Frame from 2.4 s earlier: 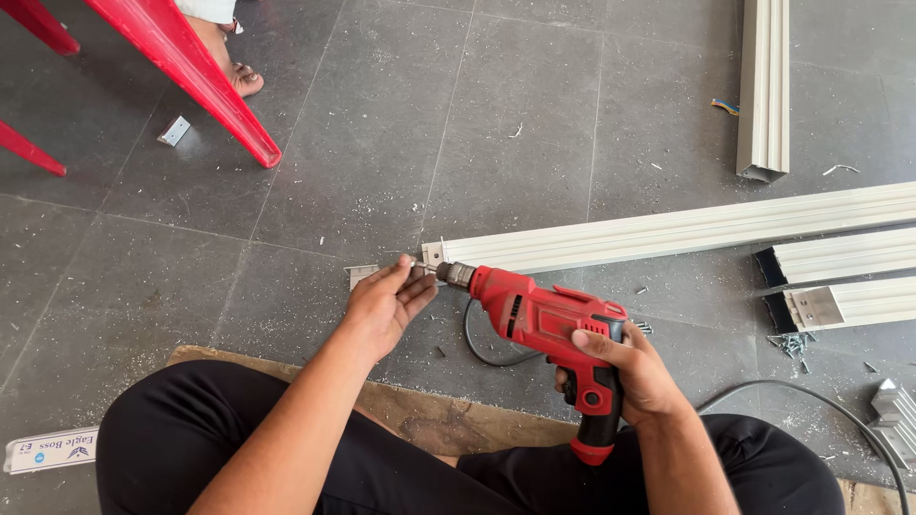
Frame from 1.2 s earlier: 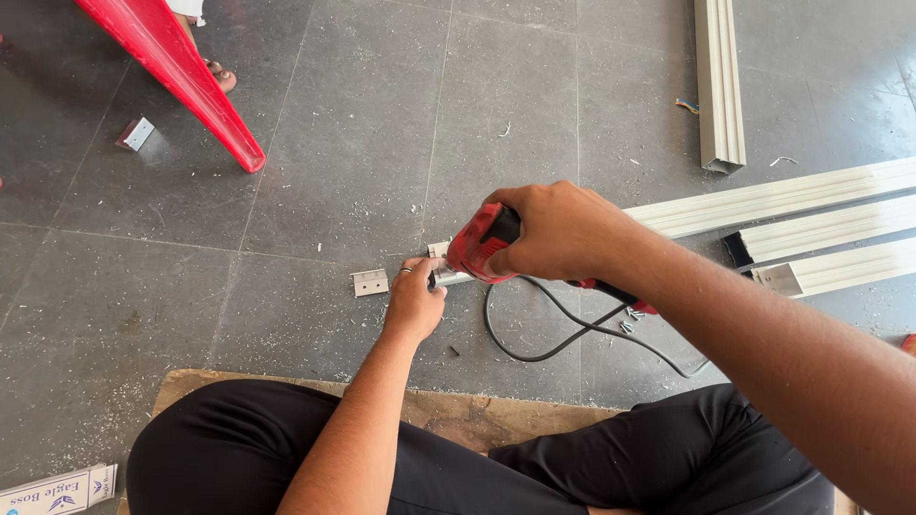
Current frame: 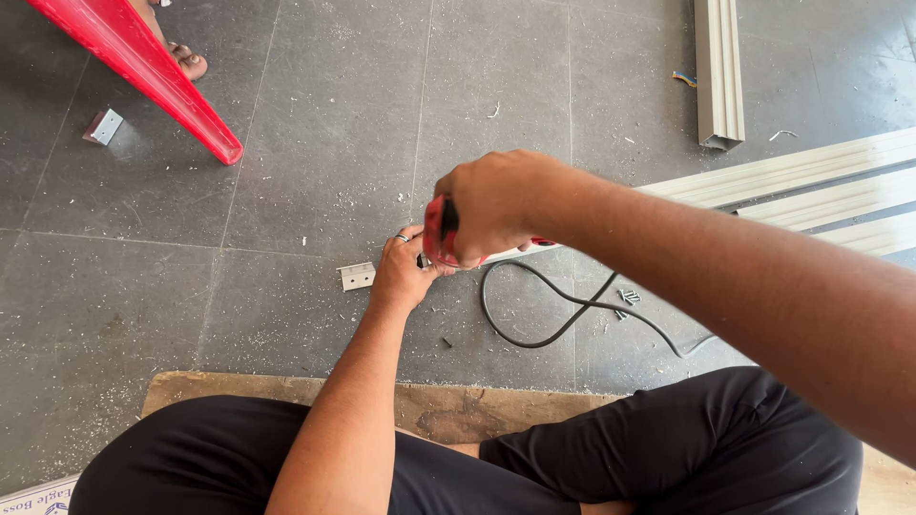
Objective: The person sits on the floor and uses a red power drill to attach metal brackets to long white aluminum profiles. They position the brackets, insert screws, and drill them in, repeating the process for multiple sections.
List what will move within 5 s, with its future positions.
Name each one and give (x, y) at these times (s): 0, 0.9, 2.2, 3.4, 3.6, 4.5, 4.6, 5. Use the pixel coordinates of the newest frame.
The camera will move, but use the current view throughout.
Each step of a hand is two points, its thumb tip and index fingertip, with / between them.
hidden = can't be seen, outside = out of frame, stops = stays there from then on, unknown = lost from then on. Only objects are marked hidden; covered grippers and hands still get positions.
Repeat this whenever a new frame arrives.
red power drill: (447, 233) (636, 251) (730, 351) stops
long white aluminum profile: (694, 192) (694, 192) (782, 186) (699, 187) (565, 209) (504, 232) (480, 239) (465, 246)
metal angle bracket: (356, 276) (356, 276) hidden (635, 261) (686, 265) (655, 255) (645, 255) (643, 263)
left hand: (456, 273)/(438, 238) (441, 283)/(432, 225) (406, 265)/(384, 228) (341, 268)/(335, 221) (270, 280)/(245, 223) (256, 274)/(233, 241) (290, 294)/(271, 237) (385, 283)/(372, 234)
right hand: (487, 266)/(456, 231) (661, 259)/(649, 246) (559, 269)/(571, 228) (640, 259)/(639, 254) (693, 264)/(699, 260) (661, 255)/(668, 252) (652, 256)/(659, 251) (650, 268)/(653, 258)

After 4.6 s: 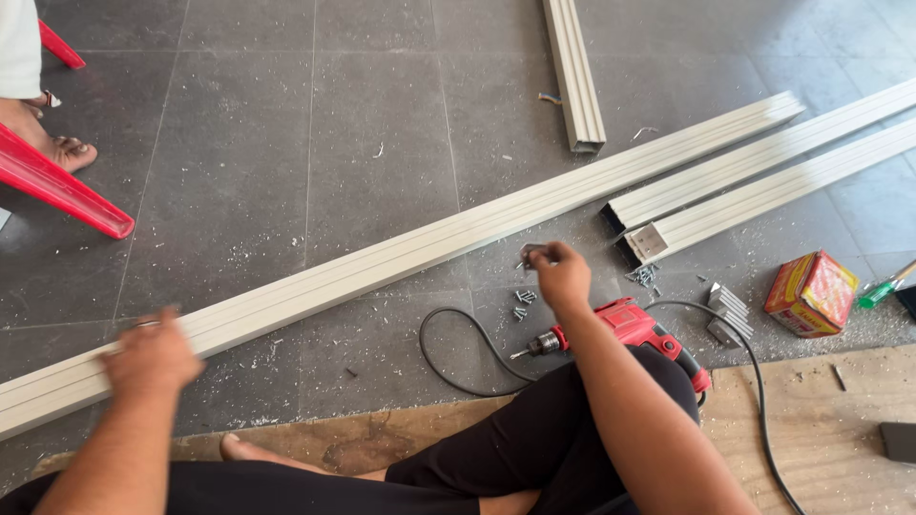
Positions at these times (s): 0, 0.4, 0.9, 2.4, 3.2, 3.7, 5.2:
long white aluminum profile: (365, 269) (345, 278) (303, 317) (312, 312) stops
metal angle bracket: (532, 256) (529, 263) (454, 281) (377, 281) (374, 307) (378, 325) (377, 329)
left hand: (190, 358)/(164, 305) (288, 329)/(267, 284) (288, 353)/(255, 298) (384, 312)/(356, 262) (382, 326)/(360, 304) (386, 352)/(370, 325) (388, 339)/(374, 331)
right hand: (535, 256)/(542, 250) (533, 267)/(536, 257) (459, 280)/(450, 277) (390, 301)/(375, 273) (395, 317)/(398, 307) (404, 340)/(397, 328) (394, 334)/(393, 314)

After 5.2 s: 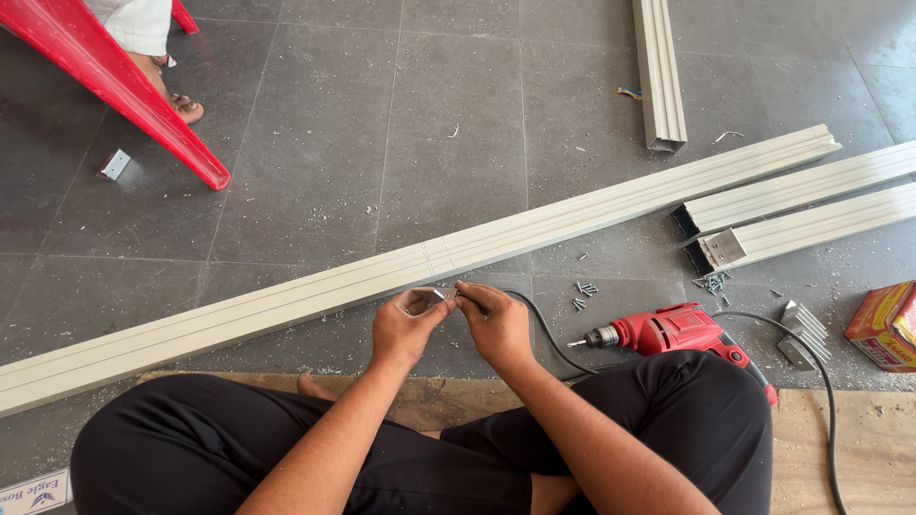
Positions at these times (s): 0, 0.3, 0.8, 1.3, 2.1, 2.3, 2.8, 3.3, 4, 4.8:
metal angle bracket: (442, 295) (444, 290) (443, 287) (453, 286) (455, 287) (460, 291) stops
right hand: (459, 300)/(460, 281) (464, 299)/(460, 286) (465, 296)/(465, 280) (464, 296)/(471, 281) (472, 291)/(469, 279) (476, 288)/(472, 282) (482, 278)/(472, 283) (465, 296)/(474, 276) (477, 290)/(475, 289) (482, 277)/(471, 284)

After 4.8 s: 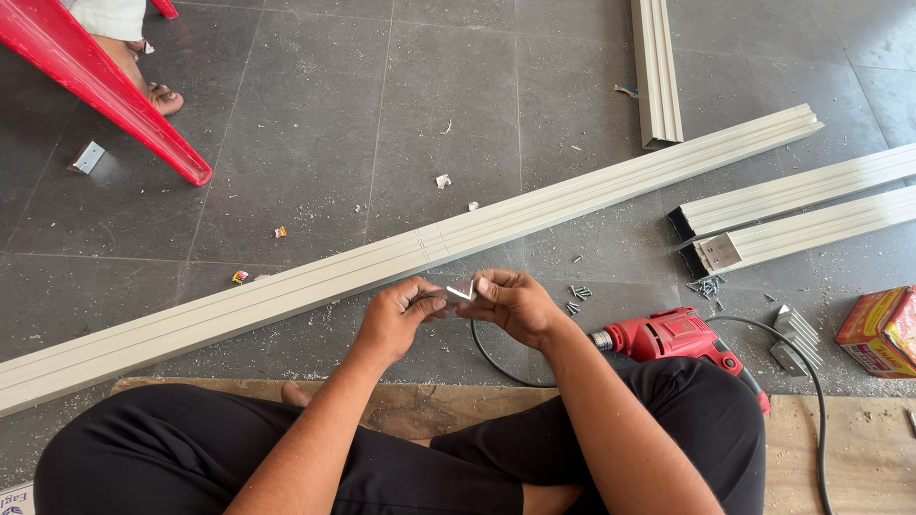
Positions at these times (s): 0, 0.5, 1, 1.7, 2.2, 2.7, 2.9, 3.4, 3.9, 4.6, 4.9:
metal angle bracket: (461, 293) (452, 298) (436, 285) (449, 295) (453, 303) (431, 274) (431, 248) (442, 249) (437, 259) stops
left hand: (439, 302)/(443, 295) (442, 308)/(444, 292) (445, 308)/(429, 266) (453, 322)/(446, 270) (454, 331)/(455, 277) (447, 300)/(422, 261) (446, 273)/(414, 233) (435, 277)/(420, 235) (438, 283)/(426, 238) (438, 290)/(421, 240) (437, 292)/(421, 242)
right hand: (480, 281)/(469, 288) (466, 295)/(465, 301) (459, 300)/(453, 288) (452, 297)/(453, 291) (478, 279)/(468, 290) (481, 290)/(479, 277) (476, 290)/(473, 278) (446, 274)/(430, 225) (451, 277)/(437, 242) stops

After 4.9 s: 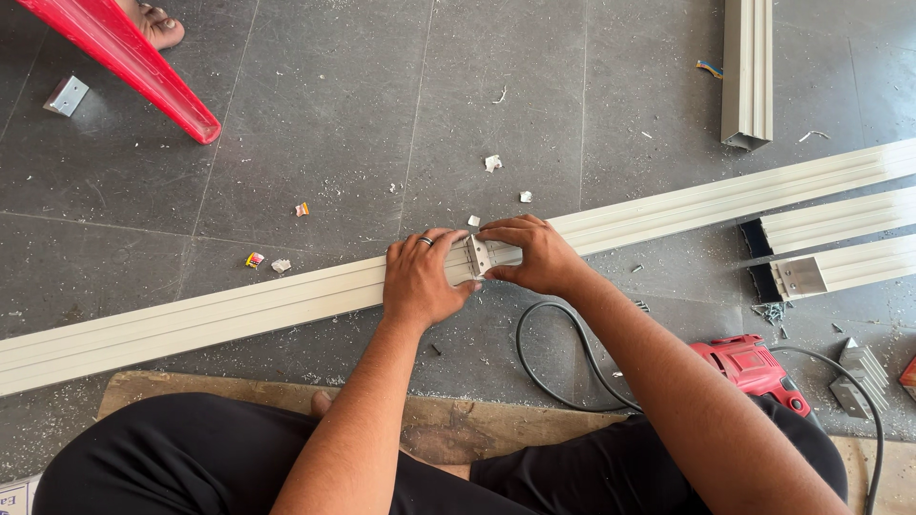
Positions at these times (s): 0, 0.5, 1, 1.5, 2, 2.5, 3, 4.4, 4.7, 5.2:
right hand: (490, 281)/(481, 237) (490, 280)/(480, 237) (489, 282)/(479, 238) (488, 283)/(480, 239) (489, 283)/(478, 239) (490, 283)/(476, 240) (662, 236)/(663, 225) (604, 378)/(599, 372) (607, 378)/(603, 373) (734, 333)/(758, 336)

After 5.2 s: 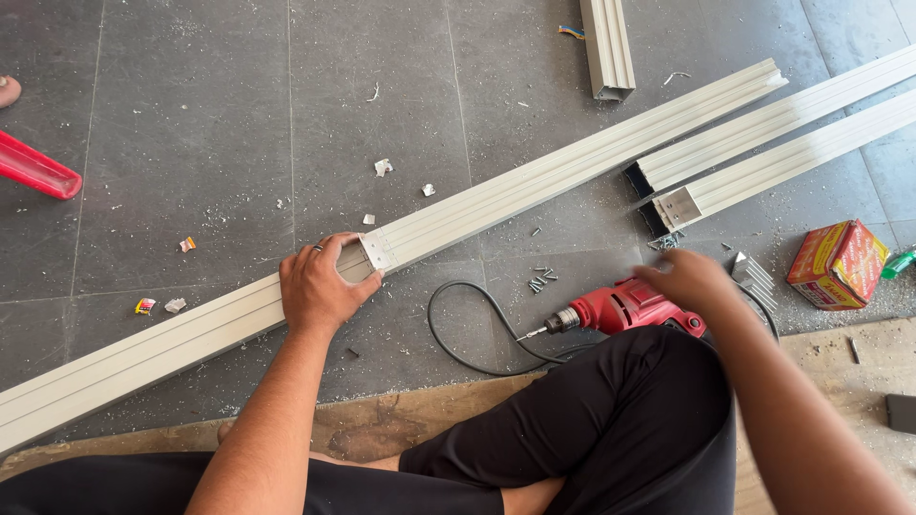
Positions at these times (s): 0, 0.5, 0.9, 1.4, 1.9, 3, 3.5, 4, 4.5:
red power drill: (634, 306) (639, 304) (703, 145) (422, 183) (375, 208) (290, 222) (279, 209) (286, 214) (294, 218)
small metal screw: (525, 336) (521, 309) (493, 296) (444, 274) (368, 239) hidden hidden hidden hidden
right hand: (638, 274)/(662, 271) (666, 269)/(655, 309) (748, 169)/(673, 193) (551, 193)/(513, 163) (467, 220)/(478, 183) (379, 246)/(379, 196) (381, 236)/(383, 190) (375, 241)/(389, 196) (377, 247)/(385, 196)

